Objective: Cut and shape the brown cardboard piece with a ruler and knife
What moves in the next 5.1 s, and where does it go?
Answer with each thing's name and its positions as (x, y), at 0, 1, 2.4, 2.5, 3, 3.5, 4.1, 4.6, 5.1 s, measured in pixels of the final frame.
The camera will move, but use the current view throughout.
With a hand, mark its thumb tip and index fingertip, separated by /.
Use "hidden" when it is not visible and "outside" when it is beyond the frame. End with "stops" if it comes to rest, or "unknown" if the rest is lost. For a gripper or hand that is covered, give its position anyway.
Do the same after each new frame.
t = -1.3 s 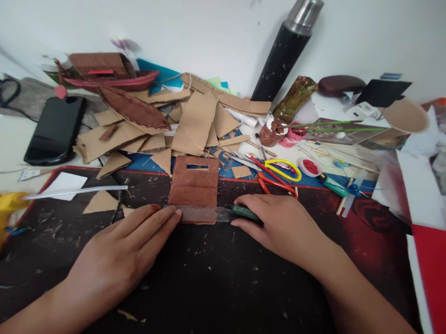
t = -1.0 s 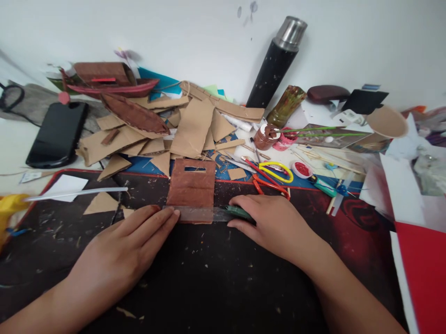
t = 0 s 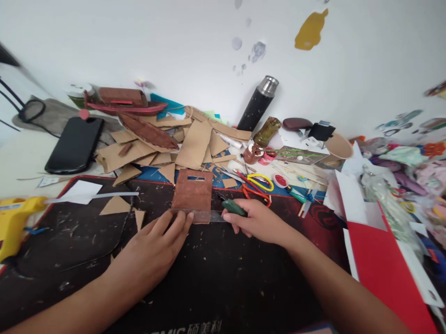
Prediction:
green utility knife: (233, 208) (232, 222) (237, 213) (236, 211) (236, 212) (225, 231) (208, 221) (202, 213) (201, 213)
left hand: (168, 238)/(191, 219) (175, 238)/(194, 222) (172, 241)/(192, 222) (173, 241)/(192, 223) (174, 242)/(193, 223) (172, 242)/(193, 223) (175, 241)/(192, 222) stops
right hand: (219, 216)/(228, 221) (210, 217)/(226, 217) (219, 205)/(229, 207) (218, 206)/(229, 208) (219, 204)/(228, 208) (213, 217)/(211, 221) (206, 228)/(195, 225) (208, 221)/(199, 209) (209, 221)/(201, 210)

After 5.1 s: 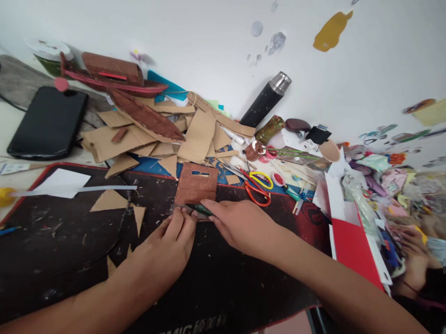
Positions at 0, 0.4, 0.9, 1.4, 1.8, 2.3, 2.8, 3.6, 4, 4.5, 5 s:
green utility knife: (204, 210) (201, 210) (196, 209) (195, 209) (200, 208) (200, 208) (199, 208) (198, 208) (201, 209) (201, 208) (205, 208)
right hand: (213, 218)/(203, 207) (217, 219)/(203, 204) (217, 214)/(202, 206) (218, 214)/(204, 207) (224, 216)/(206, 204) (221, 217)/(206, 205) (221, 215)/(204, 205) (218, 213)/(205, 205) (223, 213)/(207, 204) (222, 212)/(209, 205) (227, 210)/(212, 207)

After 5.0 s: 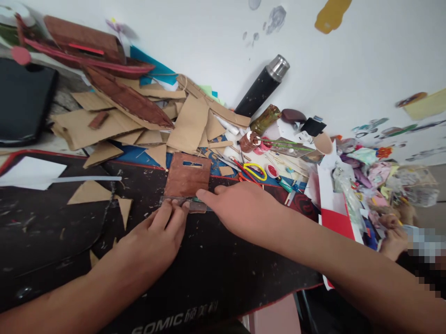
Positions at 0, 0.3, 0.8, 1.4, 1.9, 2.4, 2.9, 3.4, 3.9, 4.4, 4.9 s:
green utility knife: (197, 199) (193, 199) (188, 199) (183, 199) (190, 199) (197, 200) (205, 200) (200, 200) stops
right hand: (219, 201)/(204, 198) (214, 203)/(200, 198) (208, 202)/(195, 199) (200, 202)/(194, 202) (208, 203)/(200, 202) (218, 204)/(205, 200) (224, 203)/(207, 198) (220, 203)/(205, 198) (215, 203)/(204, 201) (220, 201)/(208, 200) (220, 201)/(207, 200)

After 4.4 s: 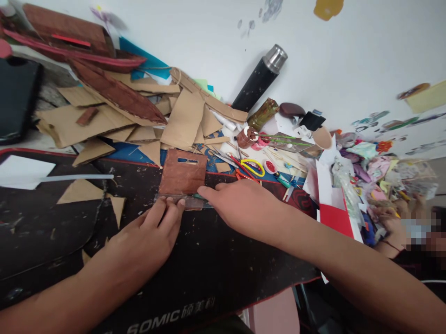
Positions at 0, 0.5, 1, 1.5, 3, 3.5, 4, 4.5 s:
green utility knife: (199, 197) (196, 196) (198, 197) (200, 196) (204, 197) (201, 197) (199, 197) (212, 199)
right hand: (217, 199)/(205, 197) (216, 198)/(204, 197) (214, 201)/(201, 197) (218, 200)/(205, 197) (221, 201)/(207, 197) (221, 201)/(207, 197) (217, 200)/(205, 198) (227, 203)/(215, 198)

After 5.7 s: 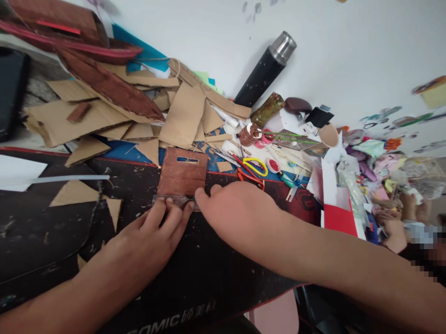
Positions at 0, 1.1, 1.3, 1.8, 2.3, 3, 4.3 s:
green utility knife: (194, 199) (206, 198) (204, 199) (205, 197) (213, 199) (208, 199) (208, 197)
right hand: (214, 203)/(205, 198) (226, 202)/(212, 198) (224, 202)/(212, 200) (220, 202)/(209, 199) (228, 203)/(215, 198) stops

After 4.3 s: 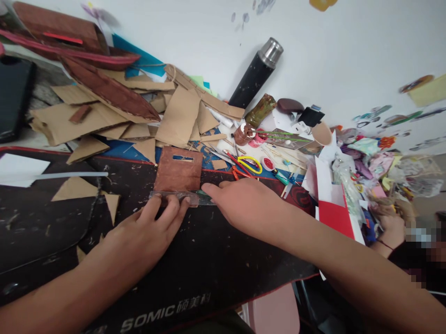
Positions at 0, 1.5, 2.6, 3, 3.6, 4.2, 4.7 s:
green utility knife: (203, 193) (199, 195) (185, 193) (188, 193) (196, 194) (187, 194) (180, 193)
right hand: (223, 197)/(212, 196) (218, 197)/(205, 193) (203, 196)/(195, 195) (203, 195)/(198, 196) (213, 196)/(205, 195) (206, 198)/(195, 196) (200, 196)/(189, 194)

